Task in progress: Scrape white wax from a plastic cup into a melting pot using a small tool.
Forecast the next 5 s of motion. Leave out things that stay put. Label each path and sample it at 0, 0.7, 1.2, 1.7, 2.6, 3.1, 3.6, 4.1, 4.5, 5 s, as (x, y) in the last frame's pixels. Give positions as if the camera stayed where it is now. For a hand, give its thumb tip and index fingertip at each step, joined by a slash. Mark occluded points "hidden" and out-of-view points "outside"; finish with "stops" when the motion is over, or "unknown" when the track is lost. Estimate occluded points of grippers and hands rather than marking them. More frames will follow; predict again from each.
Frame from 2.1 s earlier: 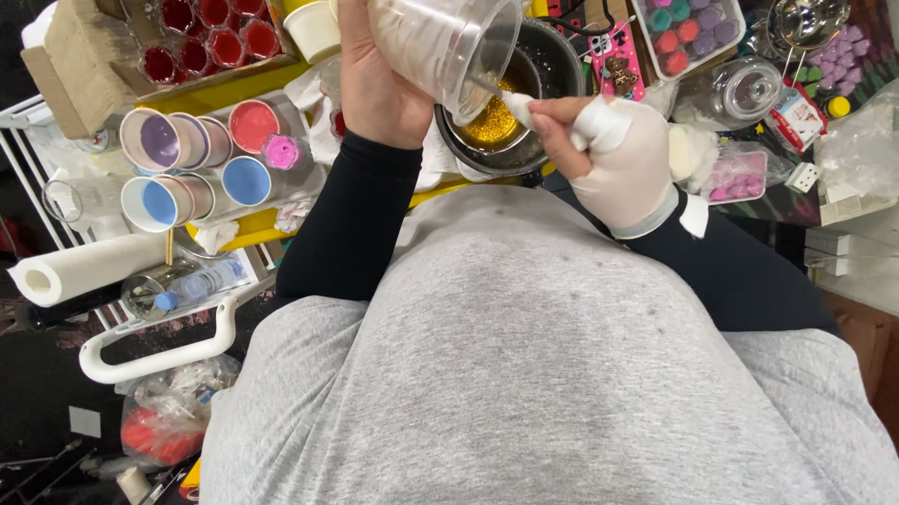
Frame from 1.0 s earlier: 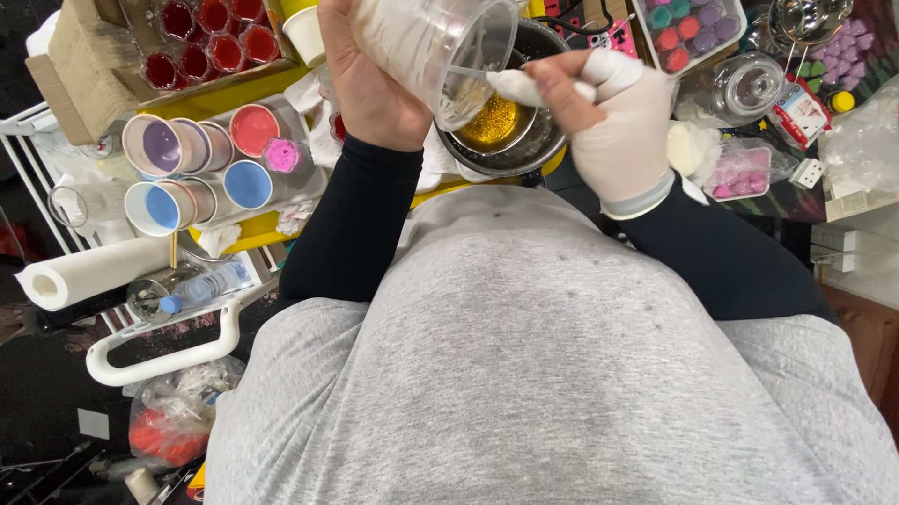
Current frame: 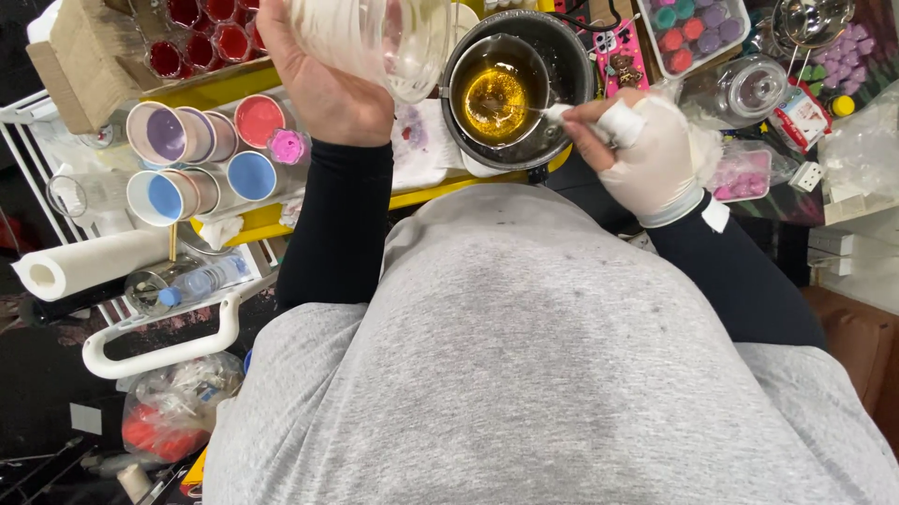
clear plastic cup with white wax residue: (377, 36) (374, 46) (369, 47) (368, 42) (371, 43) (377, 43) (371, 45) (377, 44) (427, 41) (440, 49)
long metal spoon with white-wrapped handle: (553, 112) (553, 98) (560, 91) (577, 82) (583, 110) (610, 102) (594, 96) (661, 46) (570, 109) (505, 57)
left hand: (267, 7)/outside (265, 21)/outside (262, 19)/outside (261, 20)/outside (264, 20)/outside (266, 20)/outside (259, 18)/outside (272, 19)/outside outside outside
right hand: (565, 126)/(572, 119) (572, 106)/(577, 100) (586, 102)/(590, 98) (620, 82)/(617, 77) (628, 158)/(603, 136) (654, 122)/(650, 109) (644, 66)/(639, 74) (753, 40)/(739, 53) (616, 133)/(632, 109) (521, 86)/(513, 62)

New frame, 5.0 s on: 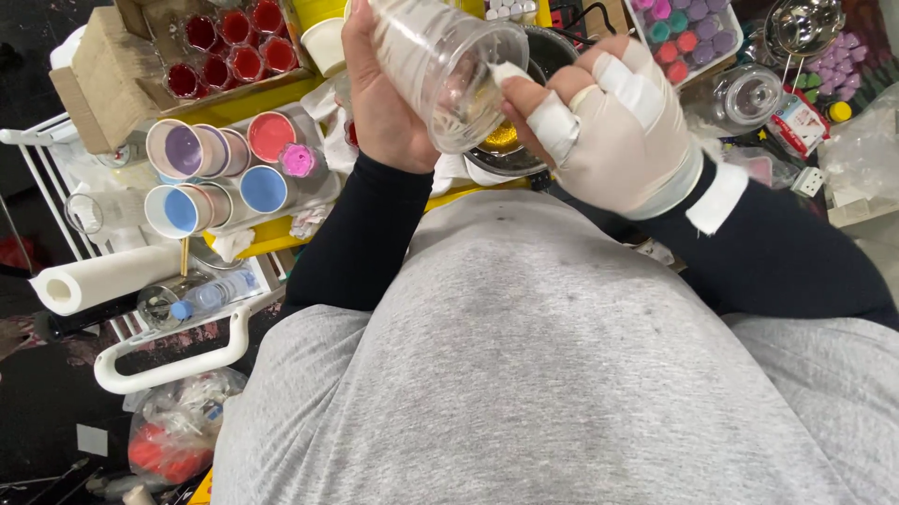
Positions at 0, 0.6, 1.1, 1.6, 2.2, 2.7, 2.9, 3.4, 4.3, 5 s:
clear plastic cup with white wax residue: (441, 67) (414, 64) (398, 68) (378, 64) (365, 60) (362, 59) (367, 59) (359, 50) (359, 64) (365, 57)
long metal spoon with white-wrapped handle: (500, 73) (506, 89) (479, 128) (482, 136) (497, 142) (521, 124) (514, 148) (575, 129) (561, 106) (585, 103)
left hand: (352, 8)/(432, 14) (312, 32)/outside (305, 39)/outside (282, 43)/outside (270, 48)/outside (266, 45)/outside (272, 47)/outside (277, 42)/outside (279, 56)/(301, 10) (276, 47)/(304, 2)
right hand: (516, 100)/(508, 78) (548, 95)/(551, 93) (515, 136)/(516, 133) (512, 160)/(520, 151) (528, 167)/(543, 169) (546, 150)/(566, 163) (554, 167)/(569, 171) (598, 147)/(603, 140) (586, 127)/(593, 116) (626, 97)/(630, 91)

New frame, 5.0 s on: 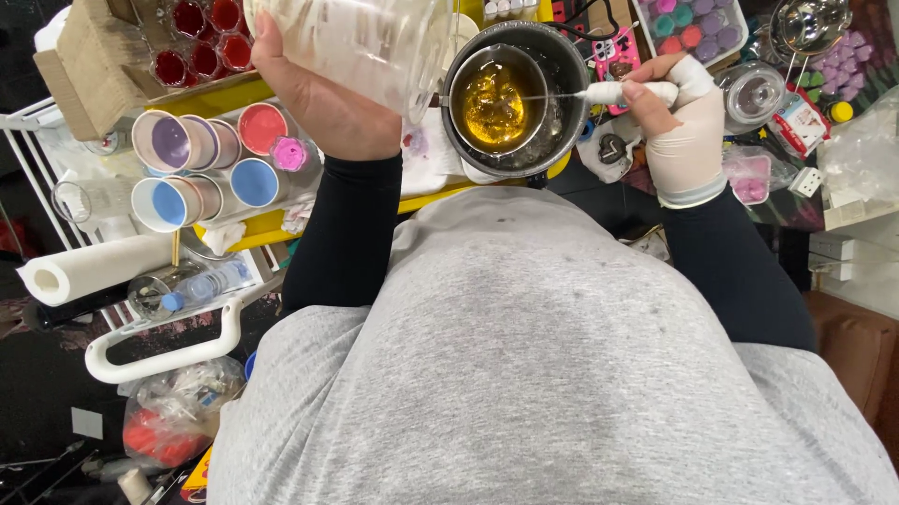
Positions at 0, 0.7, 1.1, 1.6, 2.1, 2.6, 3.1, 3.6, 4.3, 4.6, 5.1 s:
clear plastic cup with white wax residue: (358, 43) (361, 47) (362, 50) (371, 50) (425, 42) (425, 40) (402, 43) (383, 41) (391, 42) (397, 40) (403, 38)
long metal spoon with white-wrapped handle: (586, 94) (593, 96) (622, 88) (616, 88) (590, 90) (519, 114) (530, 115) (533, 116) (536, 129) (589, 83) (560, 82)
left hand: (264, 32)/outside (255, 24)/outside (261, 17)/outside (269, 18)/outside (331, 0)/outside (321, 7)/outside (305, 21)/outside (295, 33)/outside (309, 24)/outside (326, 18)/(318, 0) (336, 10)/outside
right hand: (628, 88)/(633, 81) (630, 69)/(633, 69) (666, 57)/(675, 52) (660, 50)/(666, 47) (669, 95)/(670, 96) (549, 137)/(563, 138) (567, 132)/(585, 146) (577, 130)/(593, 146) (581, 133)/(598, 142) (648, 91)/(664, 111) (579, 119)/(595, 134)

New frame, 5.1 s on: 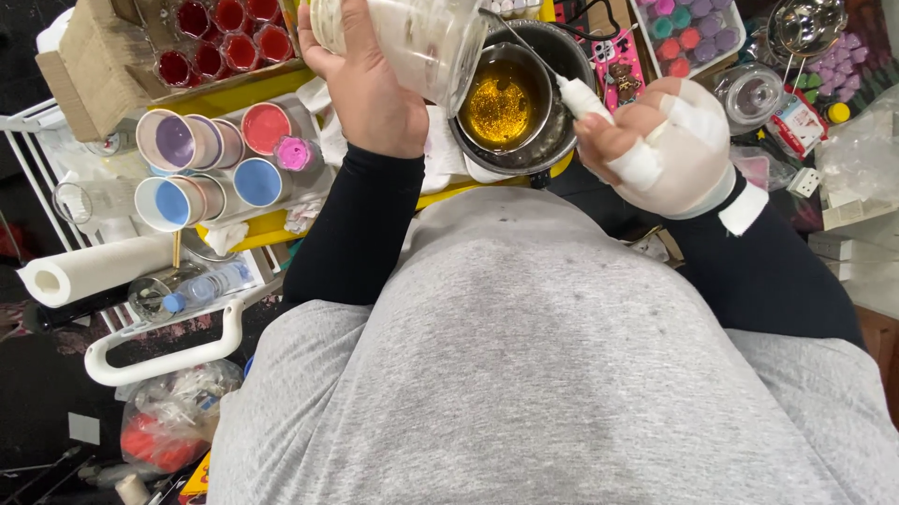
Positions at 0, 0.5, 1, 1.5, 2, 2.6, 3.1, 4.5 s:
long metal spoon with white-wrapped handle: (565, 84) (550, 106) (537, 104) (551, 61) (548, 96) (554, 98) (587, 74) (554, 93)
left hand: (342, 11)/outside outside (343, 3)/outside outside outside outside (347, 1)/outside outside
right hand: (583, 122)/(599, 137) (579, 131)/(601, 145) (563, 124)/(578, 133) (583, 110)/(571, 115) (586, 111)/(605, 111) (581, 129)/(602, 132) (658, 88)/(670, 103) (577, 122)/(594, 141)

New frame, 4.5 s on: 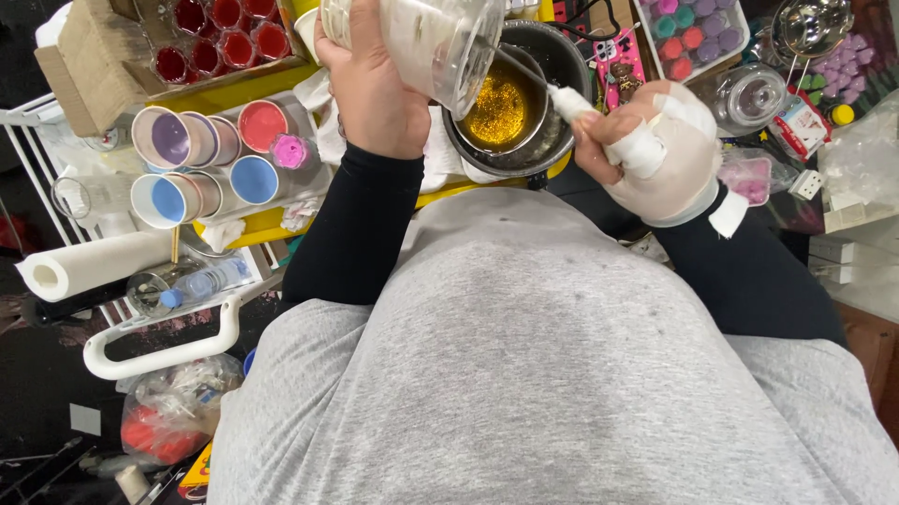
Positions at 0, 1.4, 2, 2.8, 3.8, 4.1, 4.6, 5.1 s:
long metal spoon with white-wrapped handle: (555, 94) (570, 117) (606, 106) (516, 131) (552, 100) (538, 114) (494, 119) (498, 125)
left hand: outside (350, 23)/outside (341, 42)/outside (331, 6)/outside (326, 2)/outside (333, 5)/outside (329, 1)/outside (315, 4)/outside
right hand: (578, 123)/(596, 142) (604, 143)/(629, 159) (675, 116)/(693, 140) (553, 154)/(575, 159) (571, 138)/(597, 156) (577, 143)/(601, 150) (523, 145)/(544, 144) (530, 155)/(555, 155)

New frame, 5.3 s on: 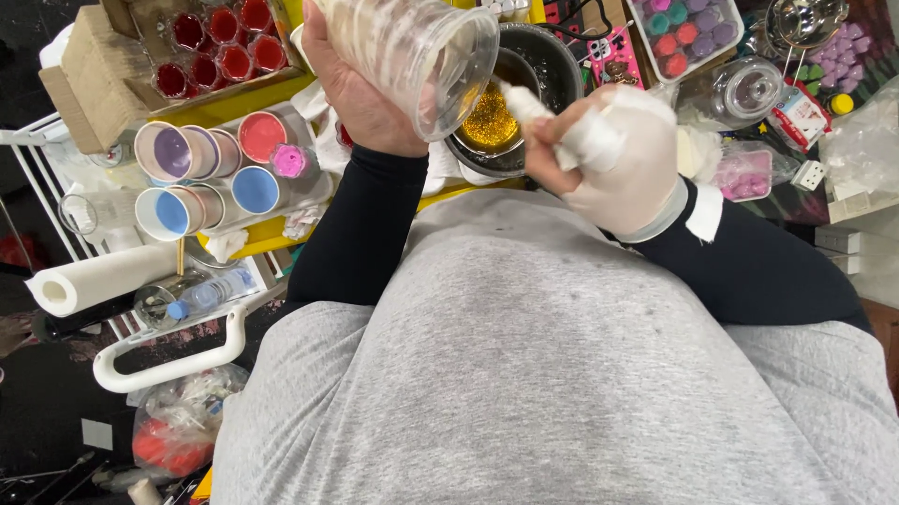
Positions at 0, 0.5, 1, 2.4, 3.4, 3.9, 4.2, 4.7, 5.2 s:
clear plastic cup with white wax residue: (410, 56) (403, 57) (398, 60) (444, 50) (416, 46) (420, 55) (423, 56) (417, 54) (411, 52)
long metal spoon with white-wrapped handle: (511, 95) (509, 121) (485, 131) (467, 84) (522, 69) (470, 75) (459, 97) (483, 71) (482, 91)
left hand: (301, 18)/outside (295, 16)/outside (293, 22)/outside (356, 4)/outside outside outside outside outside outside
right hand: (527, 133)/(553, 138) (538, 147)/(564, 151) (517, 159)/(540, 158) (485, 119)/(485, 106) (562, 90)/(590, 94) (482, 119)/(474, 84) (479, 127)/(494, 118) (502, 107)/(527, 111) (514, 111)/(536, 108)

